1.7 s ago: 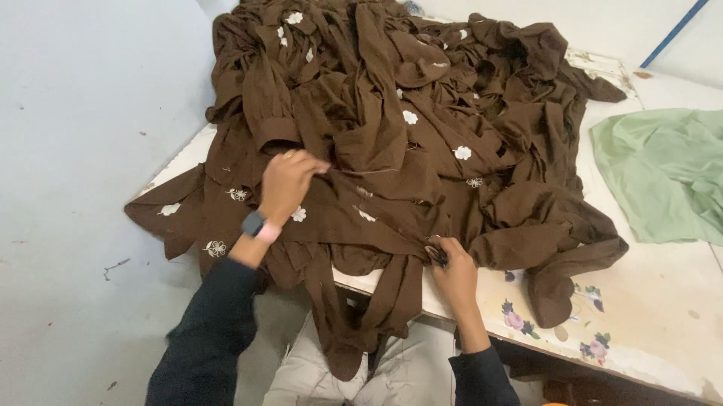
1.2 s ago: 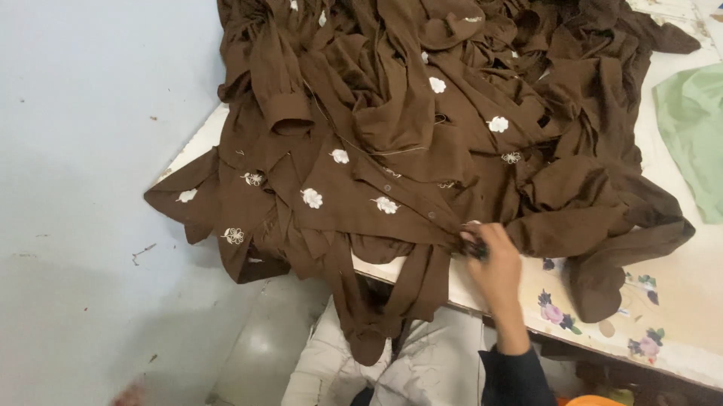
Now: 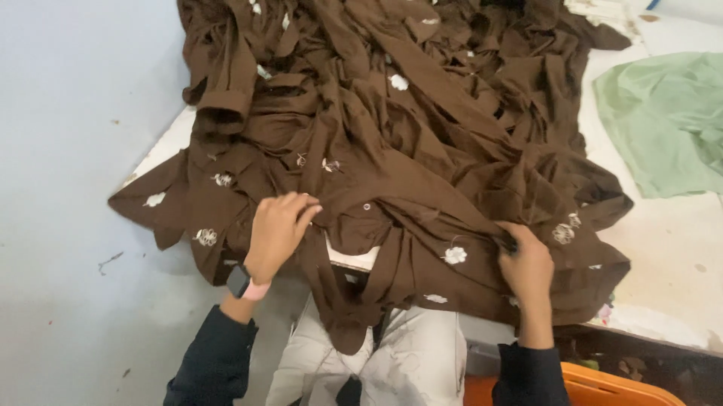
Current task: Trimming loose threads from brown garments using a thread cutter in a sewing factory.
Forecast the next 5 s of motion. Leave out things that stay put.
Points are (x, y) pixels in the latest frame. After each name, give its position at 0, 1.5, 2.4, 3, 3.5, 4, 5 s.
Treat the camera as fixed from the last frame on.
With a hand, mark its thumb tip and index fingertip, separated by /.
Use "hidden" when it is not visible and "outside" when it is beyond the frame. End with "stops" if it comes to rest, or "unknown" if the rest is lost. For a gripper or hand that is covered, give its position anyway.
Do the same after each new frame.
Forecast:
brown garment with white embroidered flowers: (424, 203) (397, 210) (401, 219) (406, 219) (406, 220) (408, 224) (420, 213)
black and teal thread cutter: (508, 242) (529, 266) (526, 266) (524, 266) (525, 268) (532, 269) (493, 266)
left hand: (320, 211)/(318, 208) (126, 249)/(139, 209) (212, 307)/(213, 301) (246, 285)/(247, 283) (282, 300)/(288, 300) (246, 323)/(244, 328) (361, 219)/(338, 174)
right hand: (504, 250)/(499, 224) (526, 270)/(509, 246) (523, 265)/(505, 245) (522, 268)/(505, 244) (523, 268)/(507, 245) (528, 270)/(511, 248) (463, 254)/(465, 240)

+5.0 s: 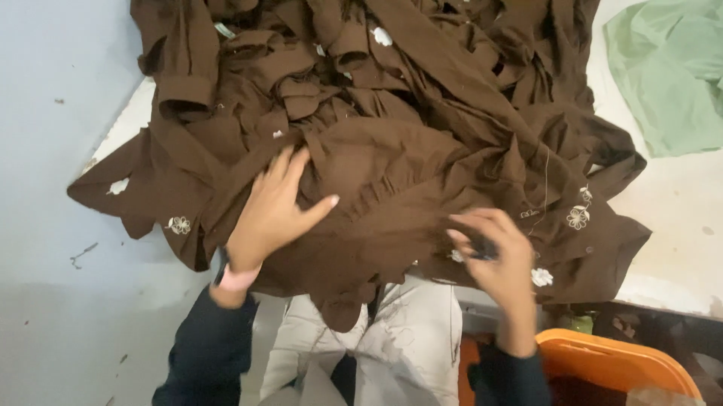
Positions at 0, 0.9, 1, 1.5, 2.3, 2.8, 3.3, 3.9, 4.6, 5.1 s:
black and teal thread cutter: (482, 247) (435, 207) (441, 207) (540, 211) (418, 205) (466, 198) (413, 210) (404, 209) (442, 214) (563, 361)
left hand: (334, 202)/(308, 151) (361, 228)/(312, 152) (360, 229)/(312, 153) (359, 229)/(312, 155) (360, 230)/(313, 156) (360, 230)/(312, 157) (360, 230)/(312, 156) (360, 229)/(312, 157) (359, 230)/(312, 157) (351, 204)/(301, 152)
right hand: (450, 234)/(452, 219) (403, 195)/(403, 193) (413, 194)/(413, 193) (533, 217)/(540, 195) (393, 194)/(392, 199) (467, 191)/(467, 184) (411, 207)/(405, 203) (400, 210)/(400, 203) (427, 198)/(425, 199) (542, 347)/(545, 342)

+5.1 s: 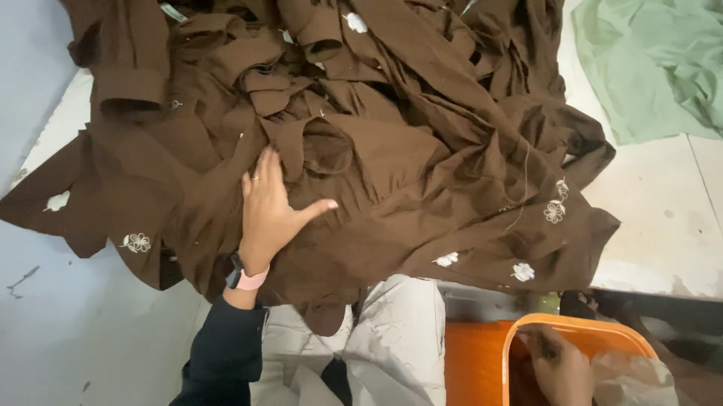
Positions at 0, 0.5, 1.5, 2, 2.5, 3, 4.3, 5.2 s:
black and teal thread cutter: (546, 345) (542, 242) (472, 279) (436, 298) (416, 281) (440, 311) (394, 303) (403, 301)
left hand: (336, 207)/(276, 152) (317, 180)/(333, 148) (295, 141)/(298, 150) (357, 236)/(378, 224) (358, 270)/(376, 254) (369, 289)/(398, 263) (366, 300)/(369, 249) (370, 313)/(374, 252)
right hand: (526, 334)/(528, 327) (510, 218)/(517, 202) (504, 343)/(506, 313) (418, 302)/(433, 279) (405, 282)/(406, 266) (408, 288)/(402, 292) (383, 299)/(395, 290) (392, 295)/(408, 291)

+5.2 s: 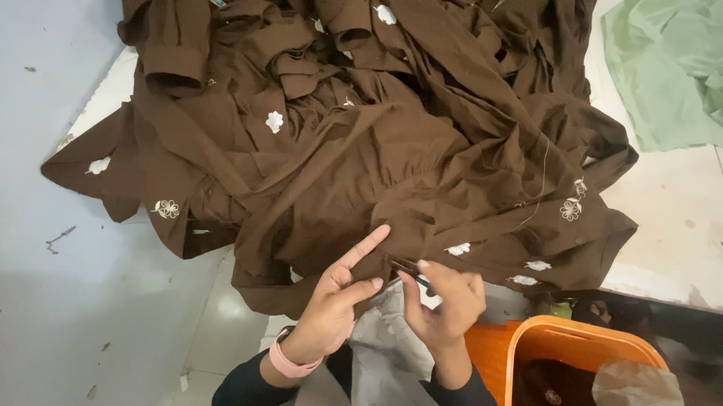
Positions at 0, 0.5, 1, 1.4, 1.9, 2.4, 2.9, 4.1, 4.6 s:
black and teal thread cutter: (415, 275) (504, 298) (475, 268) (455, 287) (437, 308) (458, 254) (448, 254) (415, 265) (450, 285)
left hand: (384, 281)/(390, 228) (370, 270)/(374, 220) (370, 261)/(380, 243) (379, 296)/(376, 291) (367, 273)/(373, 237) (328, 252)/(324, 221) (394, 260)/(398, 248) (391, 265)/(396, 260) (385, 258)/(391, 263)
right hand: (405, 270)/(420, 266) (469, 277)/(460, 271) (439, 258)/(440, 257) (427, 270)/(422, 274) (406, 291)/(422, 272) (426, 246)/(429, 241) (423, 244)/(429, 260) (414, 265)/(418, 256) (429, 267)/(424, 273)

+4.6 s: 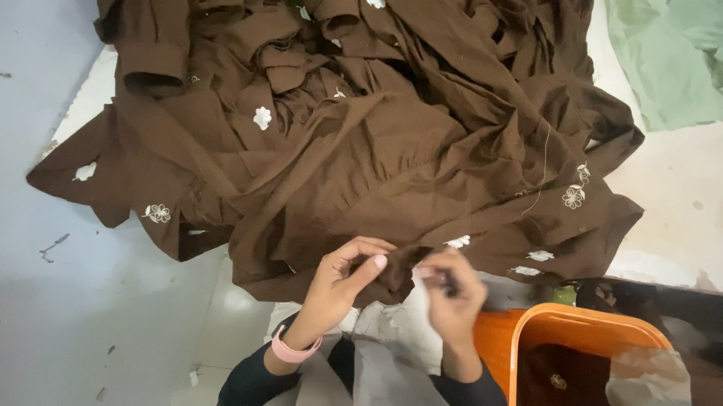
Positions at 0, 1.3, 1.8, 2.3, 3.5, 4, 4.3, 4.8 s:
black and teal thread cutter: (448, 283) (597, 290) (458, 275) (452, 269) (445, 274) (459, 265) (505, 256) (457, 254)
left hand: (380, 257)/(387, 263) (376, 259)/(367, 228) (374, 290)/(363, 256) unknown
right hand: (426, 265)/(421, 272) (560, 250)/(604, 257) (448, 243)/(435, 242) (438, 240)/(429, 237) (404, 247)/(410, 240) (438, 241)/(435, 248) (492, 220)/(483, 222) (432, 228)/(423, 232)

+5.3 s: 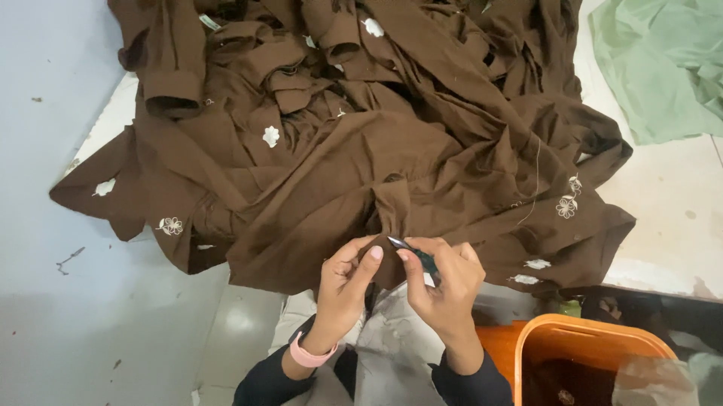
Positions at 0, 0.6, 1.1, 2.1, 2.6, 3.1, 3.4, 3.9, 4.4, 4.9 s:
black and teal thread cutter: (416, 255) (425, 261) (435, 267) (441, 213) (419, 275) (417, 310) (405, 262) (398, 232) (431, 250) (369, 293)
left hand: (377, 252)/(389, 240) (378, 253)/(396, 243) (344, 217)/(360, 197) (416, 298)/(395, 247) (367, 222)/(382, 234) (328, 196)/(360, 178) (326, 201)/(348, 168) (326, 227)/(311, 190) (323, 236)/(312, 216) (321, 246)/(275, 206)
right hand: (406, 249)/(409, 248) (405, 255)/(409, 241) (400, 256)/(418, 235) (417, 197)/(416, 193) (392, 256)/(390, 257) (399, 299)/(380, 290) (380, 271)/(396, 248) (376, 227)/(377, 226) (388, 246)/(400, 226) (363, 278)/(360, 258)

